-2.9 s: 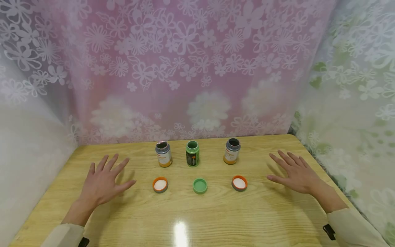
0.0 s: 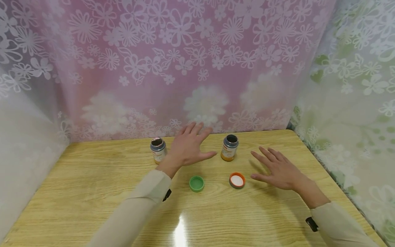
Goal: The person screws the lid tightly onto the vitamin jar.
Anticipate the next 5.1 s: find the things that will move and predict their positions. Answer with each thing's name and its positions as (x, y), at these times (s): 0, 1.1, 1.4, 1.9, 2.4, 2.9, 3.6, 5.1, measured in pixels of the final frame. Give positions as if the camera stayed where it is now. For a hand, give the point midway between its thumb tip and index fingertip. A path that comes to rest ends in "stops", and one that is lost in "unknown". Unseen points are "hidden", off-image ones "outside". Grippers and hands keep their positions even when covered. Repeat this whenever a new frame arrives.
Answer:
left hand: (218, 140) (231, 138) (232, 141) (235, 142) (235, 144) stops

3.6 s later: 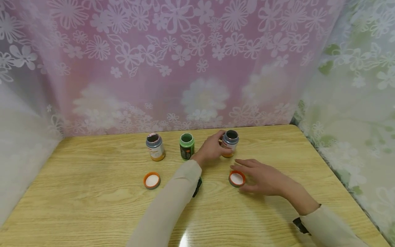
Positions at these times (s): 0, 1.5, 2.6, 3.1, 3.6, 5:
gray jar lid with orange and white inside: (237, 178) (237, 179) (247, 133) (239, 126) (234, 126) (233, 134)
right hand: (239, 178) (239, 182) (248, 136) (239, 125) (236, 128) (235, 134)

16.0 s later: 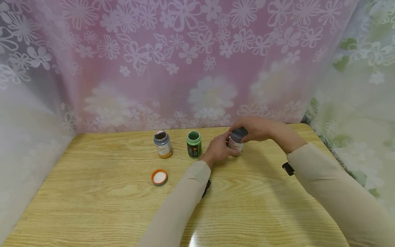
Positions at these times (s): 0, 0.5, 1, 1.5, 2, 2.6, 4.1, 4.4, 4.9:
left hand: (242, 143) (242, 143) (242, 144) (243, 144) (242, 144) (242, 144) (199, 141) (193, 144) (191, 146)
right hand: (239, 136) (238, 136) (237, 137) (237, 137) (237, 138) (236, 137) (223, 155) (218, 163) unknown

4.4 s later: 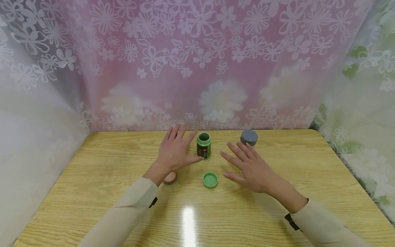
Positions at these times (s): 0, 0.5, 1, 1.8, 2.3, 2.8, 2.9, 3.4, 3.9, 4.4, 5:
green jar lid: (210, 180) (210, 180) (210, 180) (210, 180) (210, 180) (210, 180) (210, 180) (210, 180) (208, 181) (208, 179) (204, 150)
left hand: (204, 144) (202, 146) (205, 141) (207, 140) (210, 142) (212, 146) stops

